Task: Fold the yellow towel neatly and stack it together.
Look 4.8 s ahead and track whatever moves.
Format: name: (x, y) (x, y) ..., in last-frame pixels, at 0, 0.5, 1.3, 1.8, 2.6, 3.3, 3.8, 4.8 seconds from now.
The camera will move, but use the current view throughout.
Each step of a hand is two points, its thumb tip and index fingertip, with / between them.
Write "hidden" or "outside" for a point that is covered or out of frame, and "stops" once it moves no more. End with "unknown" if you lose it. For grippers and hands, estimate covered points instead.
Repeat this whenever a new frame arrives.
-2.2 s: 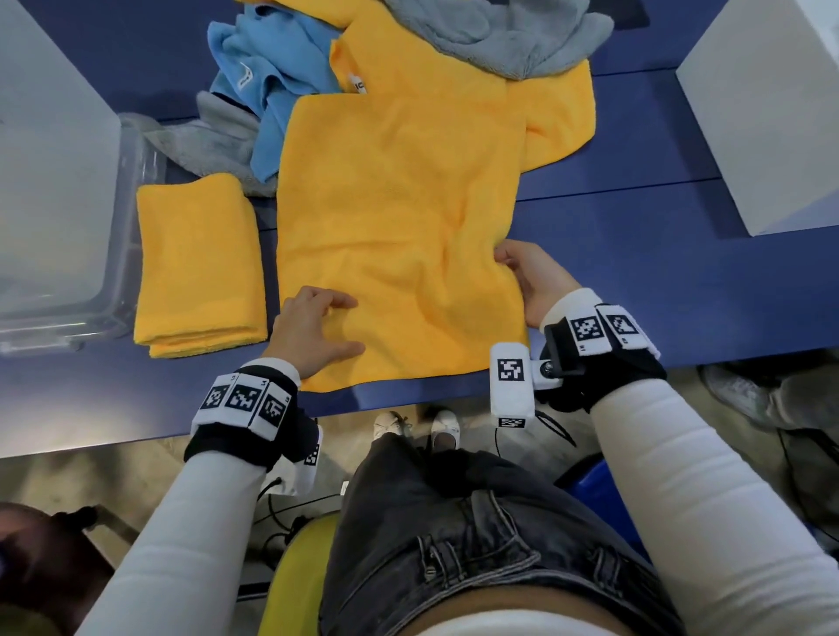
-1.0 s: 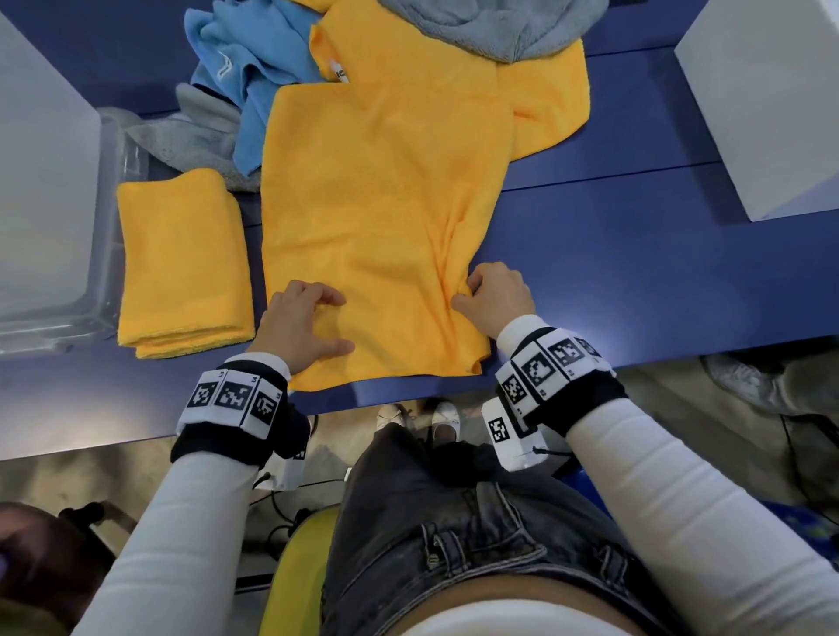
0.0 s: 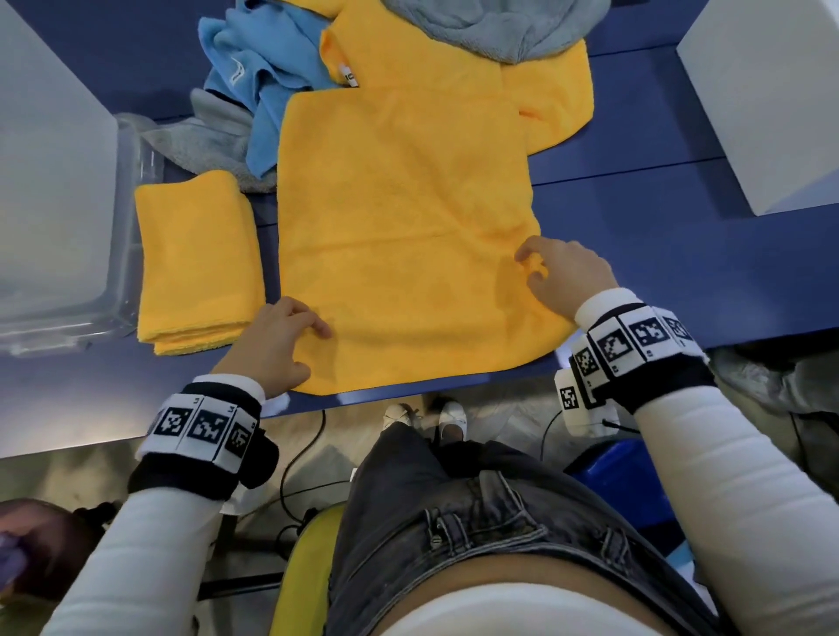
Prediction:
yellow towel: (409, 239) (427, 285) (424, 239) (424, 234) (426, 255) (414, 52) (440, 265) (445, 288)
left hand: (302, 369)/(327, 336) (308, 365)/(331, 374) (317, 278)/(307, 267) (308, 283)/(312, 257) (320, 265)/(297, 273) outside/(177, 13) (295, 296)/(295, 262) (328, 277)/(338, 256)
right hand: (539, 270)/(521, 257) (562, 297)/(570, 301) (556, 233)/(569, 234) (568, 244)/(557, 243) (543, 211)/(561, 197) outside (559, 230)/(564, 226) (567, 207)/(599, 207)

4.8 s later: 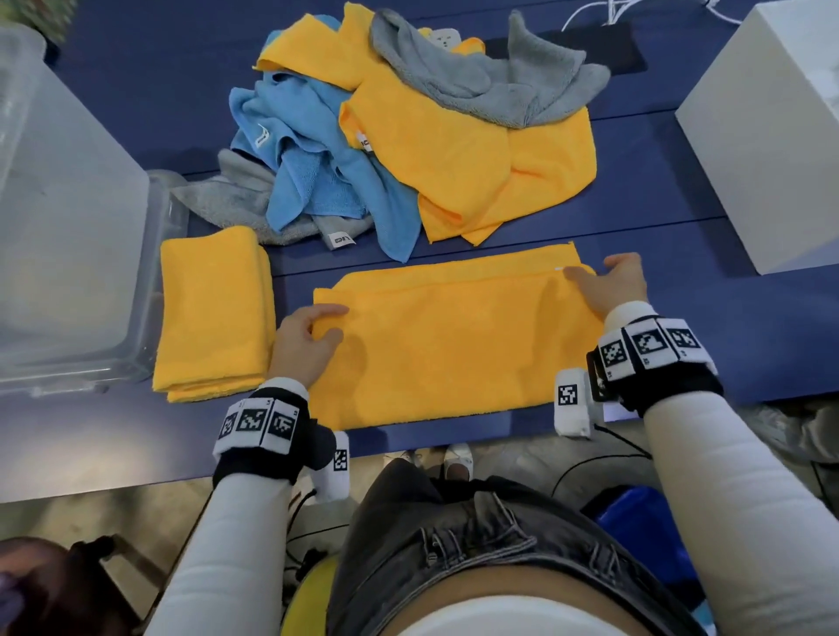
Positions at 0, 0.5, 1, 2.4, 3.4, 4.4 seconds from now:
yellow towel: (452, 341) (445, 335) (457, 336) (453, 331) (449, 323) (461, 320)
left hand: (338, 329)/(349, 309) (312, 287)/(302, 269) (380, 280)/(373, 253) (326, 290)/(311, 294) (306, 265)/(308, 279) (450, 339)/(421, 285)
right hand: (572, 266)/(603, 265) (577, 246)/(582, 249) (540, 248)/(556, 236) (561, 256)/(580, 262) (576, 245)/(590, 244) (607, 341)/(623, 348)

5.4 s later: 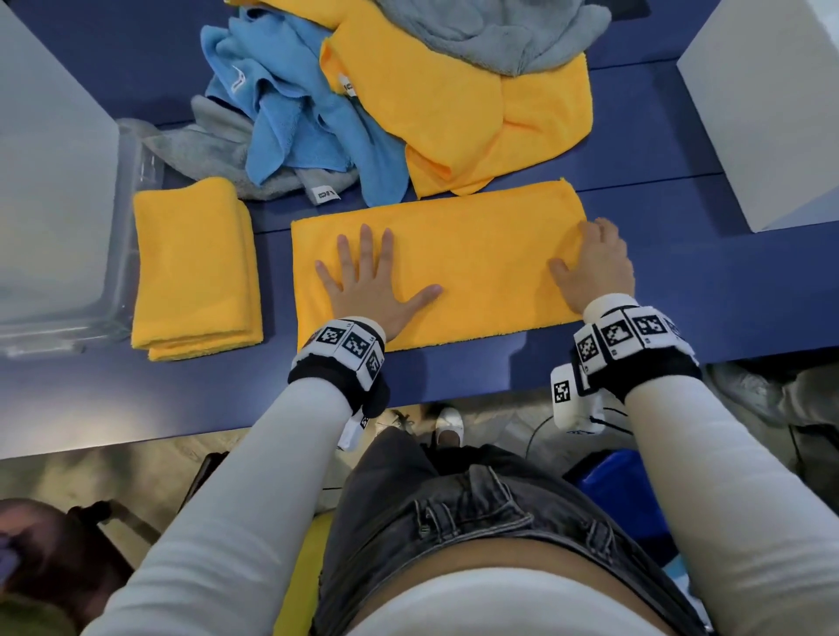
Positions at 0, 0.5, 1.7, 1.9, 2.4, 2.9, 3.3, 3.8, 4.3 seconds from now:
yellow towel: (443, 269) (445, 266) (398, 273) (398, 278) (369, 264) (349, 275) (348, 278) (323, 244) (198, 256)
left hand: (439, 285)/(388, 229) (457, 305)/(407, 238) (398, 258)/(372, 192) (405, 320)/(405, 250) (354, 225)/(372, 228) (315, 264)/(308, 237) (303, 259)/(280, 243) (260, 221)/(261, 225) (138, 255)/(127, 250)
right hand: (557, 258)/(583, 224) (566, 260)/(592, 261) (459, 277)/(459, 244) (459, 260)/(479, 264) (362, 230)/(385, 225) (344, 289)/(347, 260) (339, 297)/(339, 263) (331, 228)/(338, 230) (201, 242)/(236, 229)

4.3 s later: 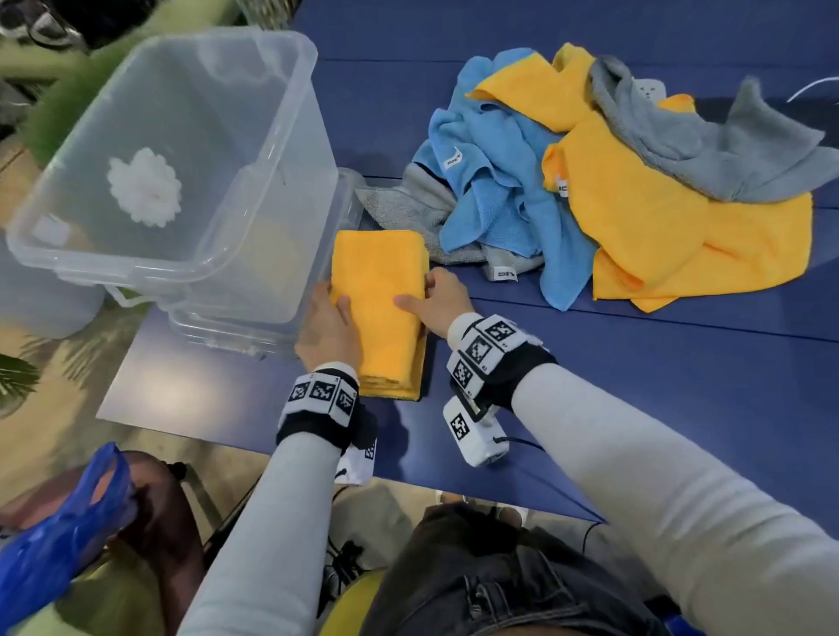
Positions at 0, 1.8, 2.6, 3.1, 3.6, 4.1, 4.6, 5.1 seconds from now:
yellow towel: (540, 88) hidden (562, 217) (594, 240) (695, 169) (595, 371) (595, 394) (589, 374)

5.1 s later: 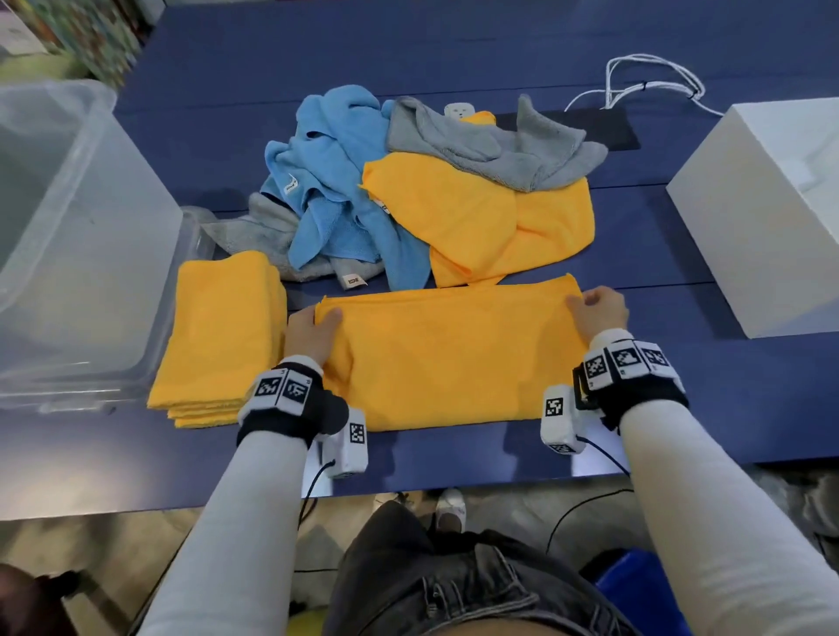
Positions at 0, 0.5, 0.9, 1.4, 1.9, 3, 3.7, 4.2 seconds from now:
yellow towel: (448, 357) (446, 353) (455, 353) (458, 357) (455, 355) (414, 352) (408, 353) (390, 351)
left hand: (337, 305)/(340, 320) (337, 300)/(328, 322) (348, 330)/(327, 347) (342, 376)/(321, 351) (415, 370)/(399, 330) (422, 335)/(408, 303) (430, 380)/(426, 334) (370, 299)/(397, 314)
right hand: (575, 296)/(577, 307) (578, 289)/(583, 297) (580, 322)/(602, 317) (600, 358)/(604, 355) (572, 358)/(592, 366) (463, 364)/(462, 338) (482, 348)/(496, 334) (380, 341)/(391, 313)

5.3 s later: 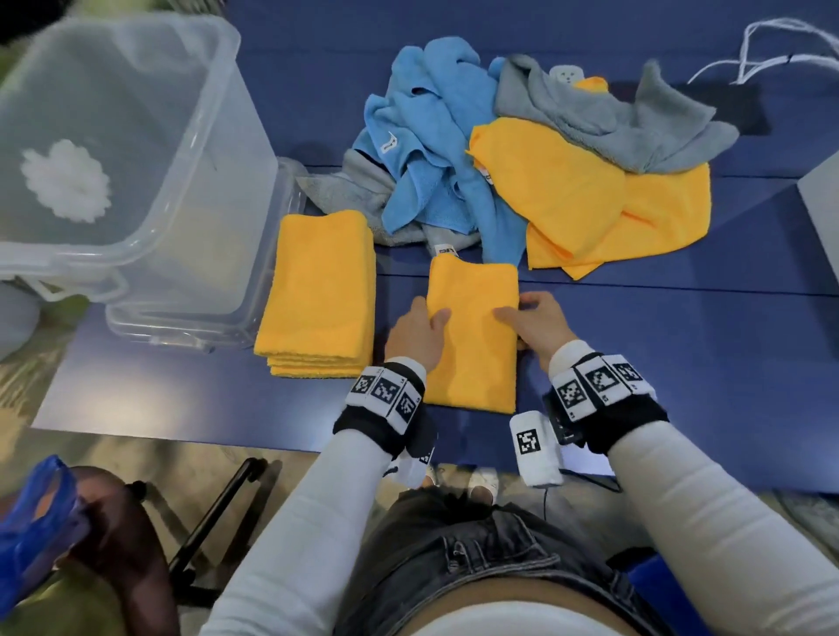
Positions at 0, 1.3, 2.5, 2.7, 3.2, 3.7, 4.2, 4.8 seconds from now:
yellow towel: (472, 334) (322, 307) (321, 297) stops
yellow towel: (553, 184) (557, 184) (533, 198) (534, 191) outside outside outside outside
left hand: (445, 305)/(428, 314) (370, 269)/(330, 249) (368, 253)/(337, 252) (368, 257)/(338, 254) (371, 259)/(340, 261) (515, 31)/outside outside outside
right hand: (493, 310)/(507, 303) (525, 136)/(519, 128) (488, 133)/(480, 139) (496, 127)/(499, 112) outside outside outside outside

